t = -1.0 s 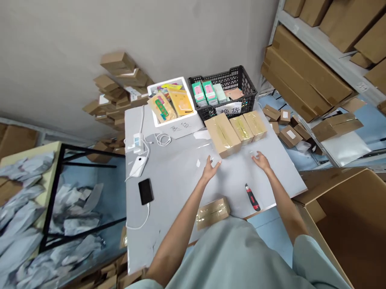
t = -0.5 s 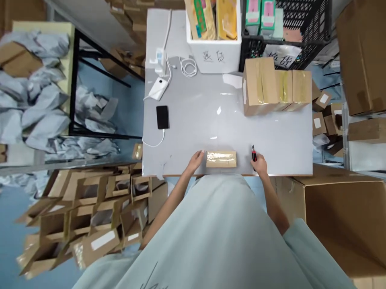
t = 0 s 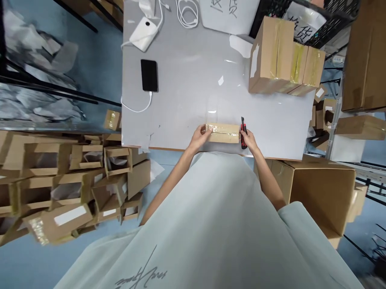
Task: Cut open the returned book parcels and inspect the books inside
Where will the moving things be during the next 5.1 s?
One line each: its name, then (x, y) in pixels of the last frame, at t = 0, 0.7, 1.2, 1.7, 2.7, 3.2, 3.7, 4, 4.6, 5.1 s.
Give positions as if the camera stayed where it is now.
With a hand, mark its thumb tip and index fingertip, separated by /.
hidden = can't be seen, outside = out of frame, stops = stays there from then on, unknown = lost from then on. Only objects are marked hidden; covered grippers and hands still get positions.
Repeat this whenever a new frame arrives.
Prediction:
small taped cardboard parcel: (223, 133) (227, 132) (219, 131) (220, 130) (221, 130) (223, 132) (221, 132) (241, 134) (245, 134) (247, 132)
red and black utility knife: (244, 133) (246, 131) (231, 128) (222, 132) (227, 133) (260, 133) (244, 134) (257, 127) (257, 129) (243, 141)
left hand: (213, 128)/(209, 126) (218, 138)/(213, 122) (213, 136)/(211, 123) (212, 137)/(215, 125) (212, 139)/(215, 127) (213, 137)/(212, 126) (204, 137)/(202, 126) (230, 139)/(228, 132) (234, 130)/(234, 128) (234, 130)/(235, 128)
right hand: (240, 129)/(240, 132) (242, 126)/(243, 130) (229, 129)/(233, 132) (220, 133)/(227, 135) (220, 134)/(225, 136) (258, 135)/(261, 137) (236, 129)/(239, 132) (253, 131)/(253, 127) (253, 132)/(255, 123) (242, 145)/(240, 136)

